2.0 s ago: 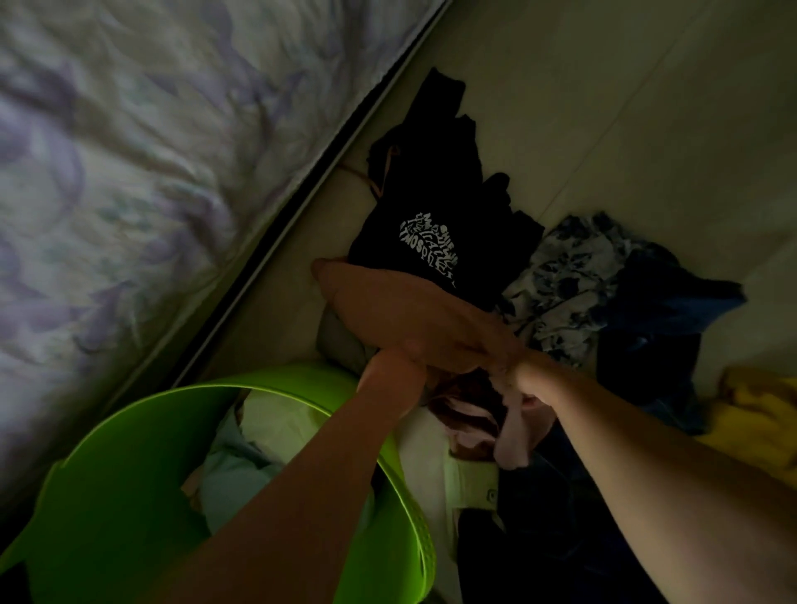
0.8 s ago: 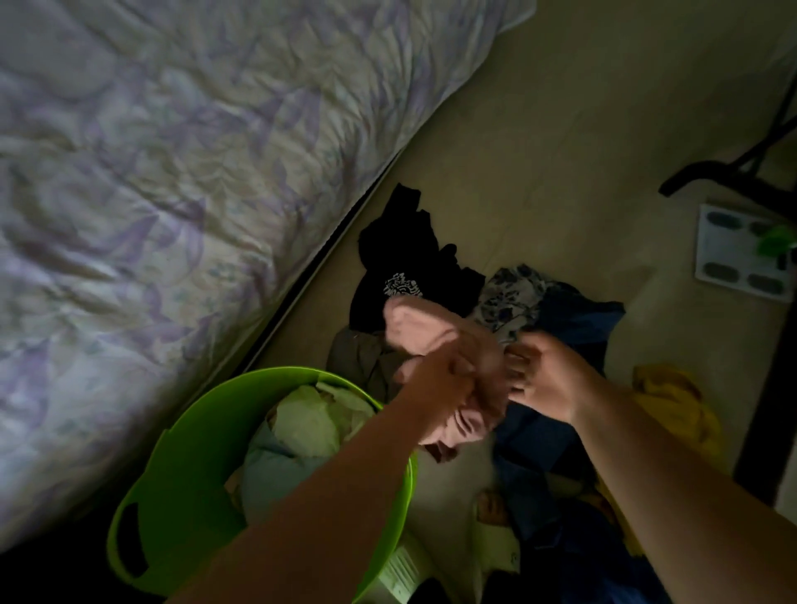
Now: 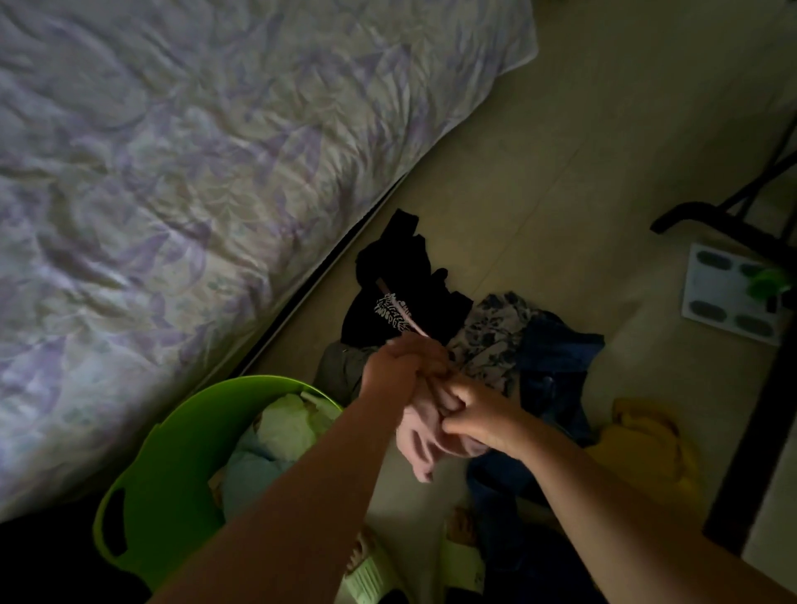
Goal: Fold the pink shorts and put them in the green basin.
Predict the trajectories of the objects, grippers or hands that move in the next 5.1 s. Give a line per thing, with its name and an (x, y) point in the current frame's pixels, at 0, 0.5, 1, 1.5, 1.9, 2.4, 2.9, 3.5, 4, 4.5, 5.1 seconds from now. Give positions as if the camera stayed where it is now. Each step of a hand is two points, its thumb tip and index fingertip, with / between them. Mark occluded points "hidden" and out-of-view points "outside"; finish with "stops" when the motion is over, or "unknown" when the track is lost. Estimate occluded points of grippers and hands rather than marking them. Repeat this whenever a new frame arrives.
pink shorts: (430, 417) (413, 369) (405, 365) (407, 357) (409, 373) (402, 368) (396, 362) (428, 360) (408, 379) (408, 361) (341, 381)
left hand: (424, 370)/(436, 361) (396, 344)/(402, 341) (340, 306)/(340, 292) (319, 325)/(326, 330) (398, 367)/(415, 333) (396, 392)/(389, 361) (364, 284)/(387, 298) (403, 372)/(411, 349) (384, 352)/(384, 338) (375, 329)/(345, 310) (340, 427)/(322, 378)
right hand: (434, 420)/(428, 406) (453, 348)/(430, 309) (517, 344)/(509, 348) (461, 288)/(460, 304) (368, 345)/(386, 321) (410, 323)/(400, 317) (412, 400)/(425, 404) (421, 315)/(416, 303) (401, 332)/(422, 303) (428, 341)/(426, 324) (292, 351)/(286, 368)

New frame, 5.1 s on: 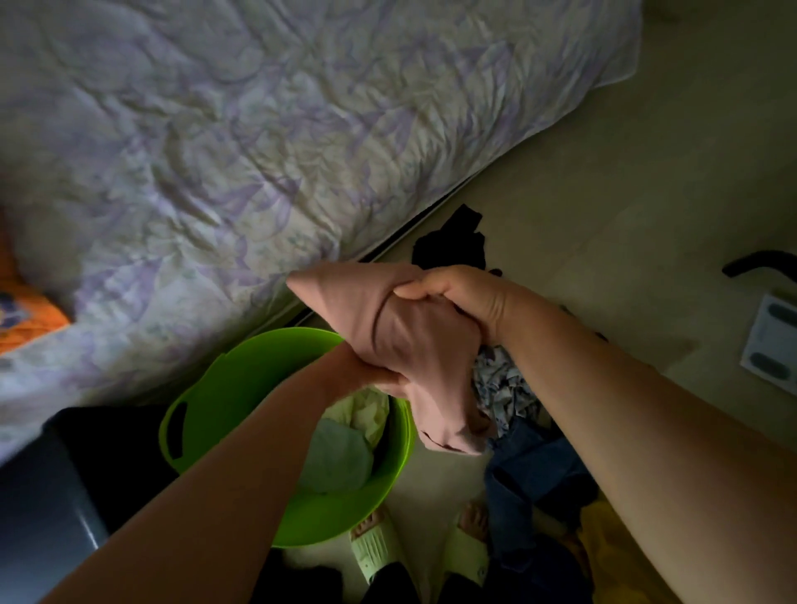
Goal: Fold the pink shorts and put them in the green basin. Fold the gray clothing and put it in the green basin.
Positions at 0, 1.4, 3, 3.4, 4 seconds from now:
pink shorts: (411, 342) (320, 428) (351, 394) stops
gray clothing: hidden hidden (405, 338) (416, 349) (426, 348)
left hand: (408, 381)/(394, 337) (275, 415)/(268, 411) (371, 320)/(372, 318) (408, 323)/(418, 343) (427, 315)/(437, 316)
right hand: (399, 296)/(388, 310) (330, 351)/(327, 337) (413, 331)/(413, 344) (417, 338)/(413, 345) (528, 317)/(531, 325)

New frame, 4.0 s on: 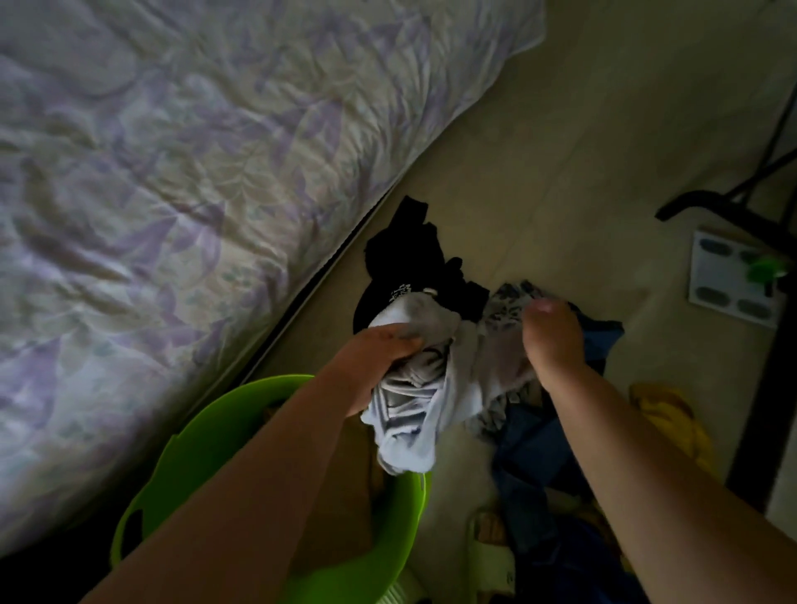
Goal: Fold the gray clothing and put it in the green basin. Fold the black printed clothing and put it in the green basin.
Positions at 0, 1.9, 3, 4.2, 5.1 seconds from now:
gray clothing: (430, 380) (280, 553) (278, 463) stops
black clothing with white print: (405, 290) (405, 290) (405, 290) (413, 297) (434, 277)
left hand: (424, 343)/(433, 340) (212, 583)/(225, 585) (358, 380)/(373, 376) (398, 326)/(393, 327) (426, 260)/(419, 271)
right hand: (528, 315)/(528, 321) outside (404, 375)/(392, 379) (434, 323)/(431, 323) (469, 277)/(462, 287)

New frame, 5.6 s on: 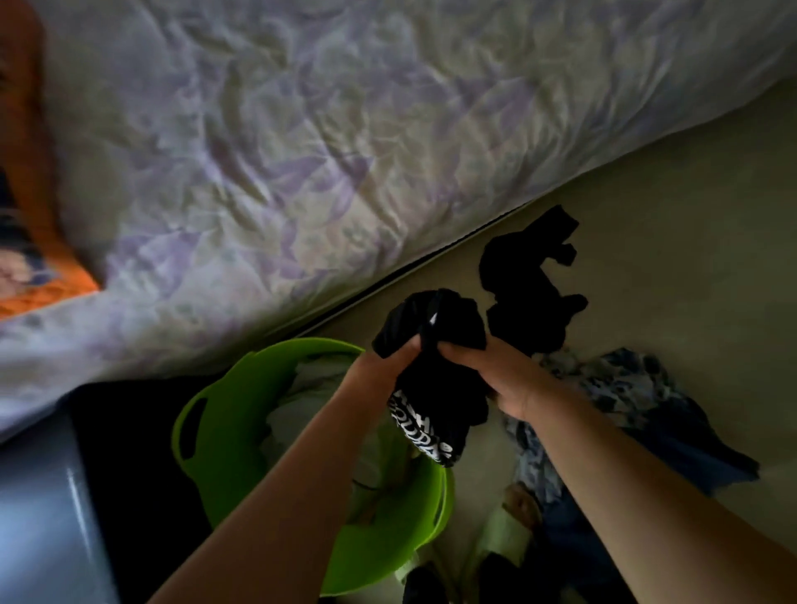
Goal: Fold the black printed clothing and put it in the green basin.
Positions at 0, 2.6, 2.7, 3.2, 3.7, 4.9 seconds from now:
black clothing with white print: (432, 380) hidden hidden (383, 465) (383, 465) hidden
plain black garment: (528, 280) (524, 280) (526, 277) (499, 304) (496, 390) (391, 468)
left hand: (432, 335)/(426, 347) (488, 318)/(491, 330) (486, 306)/(492, 323) (481, 318)/(482, 320) (469, 413)/(486, 409) (355, 391)/(400, 397)
right hand: (436, 346)/(432, 336) (509, 317)/(509, 317) (508, 313)/(508, 306) (481, 371)/(472, 372) (585, 332)/(519, 328) outside/(365, 583)

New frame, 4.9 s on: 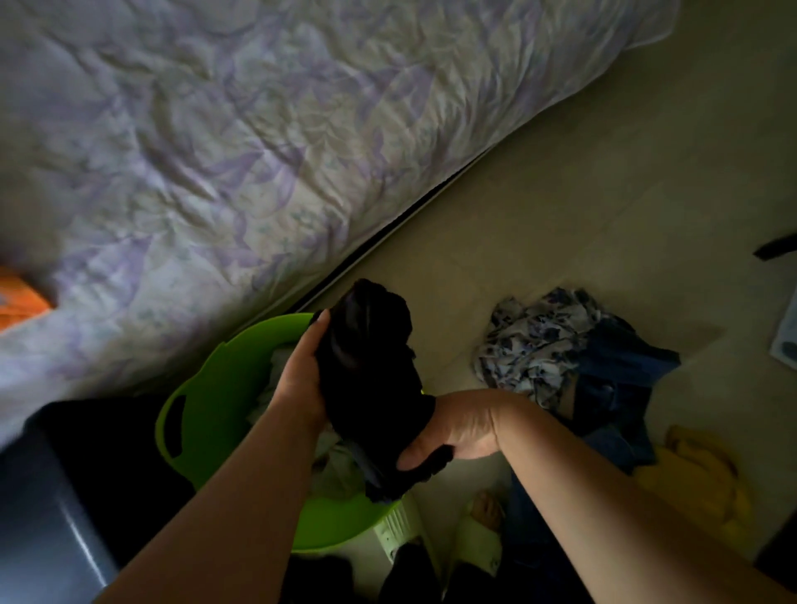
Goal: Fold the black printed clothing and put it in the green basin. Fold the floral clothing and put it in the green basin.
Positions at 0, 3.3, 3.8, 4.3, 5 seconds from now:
plain black garment: (376, 386) (339, 355) stops
floral clothing: (536, 349) (534, 386) (471, 365) (334, 436) (358, 405)
left hand: (331, 316)/(371, 319) (527, 366)/(535, 367) (421, 382)/(434, 381) (296, 416)/(293, 396) (455, 433)/(476, 428)
right hand: (403, 470)/(371, 446) (555, 373)/(544, 374) unknown

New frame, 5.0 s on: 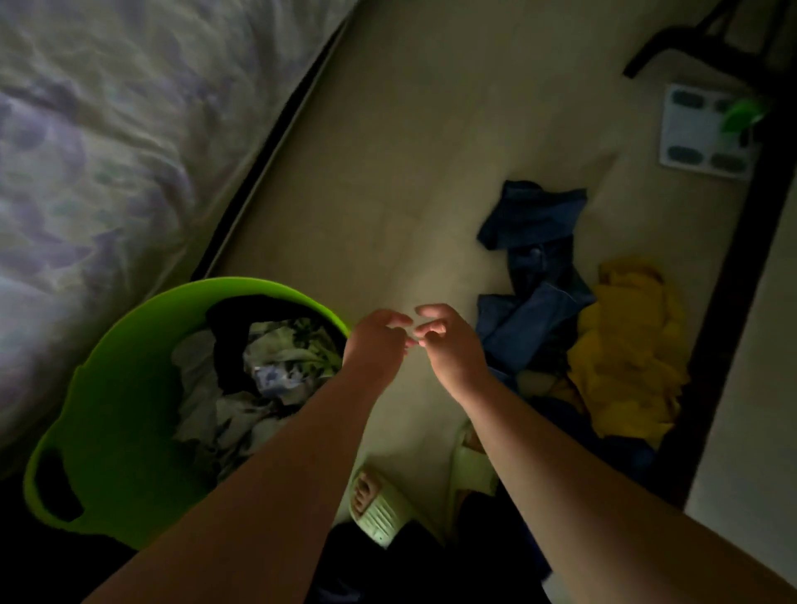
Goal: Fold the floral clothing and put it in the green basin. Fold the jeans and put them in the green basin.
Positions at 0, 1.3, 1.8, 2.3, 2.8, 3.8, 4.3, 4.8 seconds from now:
blue jeans: (533, 280) (516, 314) (473, 358) (492, 290) (571, 158) outside (532, 12) (478, 228)
left hand: (393, 342)/(411, 327) (505, 301)/(498, 307) (498, 320)/(500, 321) (517, 346)/(502, 321) (500, 265)/(455, 197) (713, 65)/(576, 39) (602, 1)/(612, 40) outside/(582, 47)
right hand: (428, 336)/(415, 314) (539, 311)/(543, 301) (553, 320)/(519, 331) (541, 251)/(531, 254) (638, 109)/(608, 100) outside outside (699, 117)/(604, 177)

